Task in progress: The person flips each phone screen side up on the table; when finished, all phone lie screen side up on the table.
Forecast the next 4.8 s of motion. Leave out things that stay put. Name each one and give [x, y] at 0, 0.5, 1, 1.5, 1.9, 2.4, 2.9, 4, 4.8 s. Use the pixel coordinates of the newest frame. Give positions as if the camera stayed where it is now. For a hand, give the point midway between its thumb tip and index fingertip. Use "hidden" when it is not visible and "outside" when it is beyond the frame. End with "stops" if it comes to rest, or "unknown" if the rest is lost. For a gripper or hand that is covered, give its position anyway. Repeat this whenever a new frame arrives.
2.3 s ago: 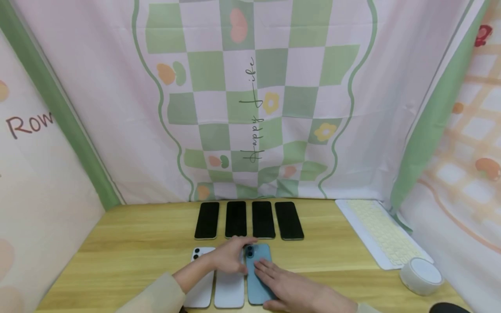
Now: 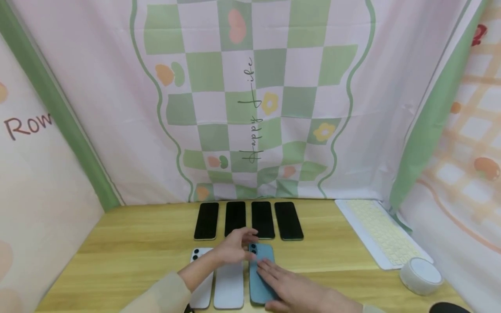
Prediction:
teal-backed smartphone: [263, 274] [264, 271] [265, 269] [266, 269] [267, 269] [270, 270] [271, 270] [273, 272] [273, 274]
left hand: [268, 245] [263, 245] [264, 252] [267, 250] [270, 250] [277, 253] [281, 255] [285, 274] [286, 276]
right hand: [269, 285] [269, 281] [269, 275] [274, 255] [275, 252] [278, 255] [283, 255] [295, 261] [295, 261]

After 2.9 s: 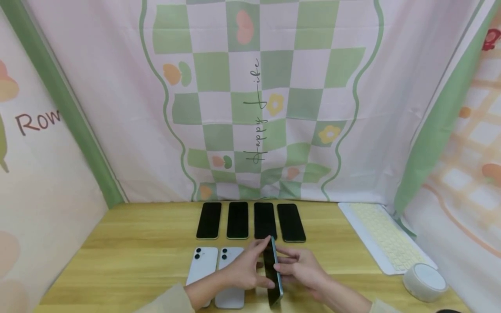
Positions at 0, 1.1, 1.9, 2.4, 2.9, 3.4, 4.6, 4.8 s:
left hand: [283, 257] [287, 276] [287, 278] [277, 264] [243, 272] [235, 273] [235, 267] [235, 263]
right hand: [285, 257] [297, 263] [297, 263] [286, 252] [248, 274] [235, 291] stops

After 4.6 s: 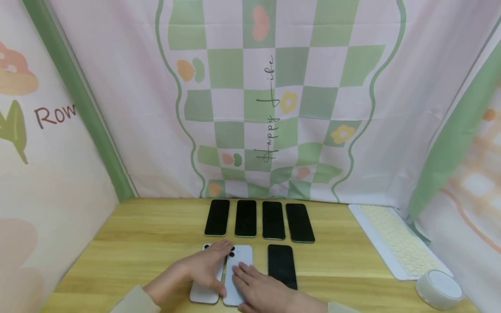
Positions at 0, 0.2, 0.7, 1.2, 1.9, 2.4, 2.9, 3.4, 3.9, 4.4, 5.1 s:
pale lavender-white smartphone: [238, 275] [238, 275] [240, 273] [241, 271] [244, 269] stops
left hand: [242, 265] [242, 261] [242, 253] [240, 248] [245, 253] [248, 255] [256, 254] [262, 254] [262, 263] [265, 269] [262, 274]
right hand: [243, 292] [243, 292] [244, 287] [244, 284] [249, 277] [253, 260] [259, 259] [260, 259] [264, 258] [269, 261] [266, 267]

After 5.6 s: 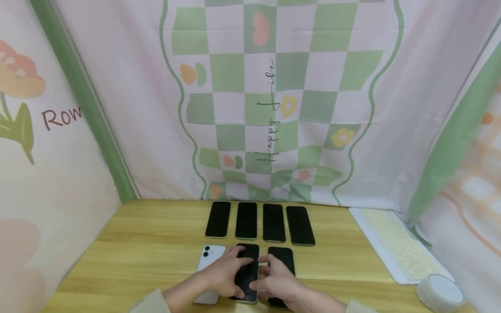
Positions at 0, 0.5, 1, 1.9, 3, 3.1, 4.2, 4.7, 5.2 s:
left hand: [260, 277] [243, 260] [214, 269] [210, 270] [212, 268] [211, 268] [208, 254] [209, 260] [209, 262]
right hand: [264, 270] [238, 281] [219, 291] [215, 294] [211, 295] [211, 294] [212, 289] [213, 288] [210, 280]

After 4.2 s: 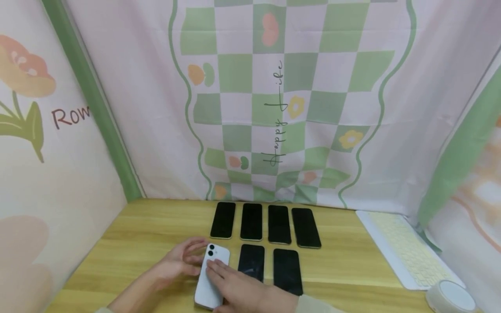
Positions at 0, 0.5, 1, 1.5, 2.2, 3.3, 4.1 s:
left hand: [213, 255] [214, 261] [214, 263] [220, 259] [224, 259] [230, 264] [232, 274]
right hand: [218, 290] [218, 289] [215, 281] [217, 269] [222, 266] [230, 268] [235, 274]

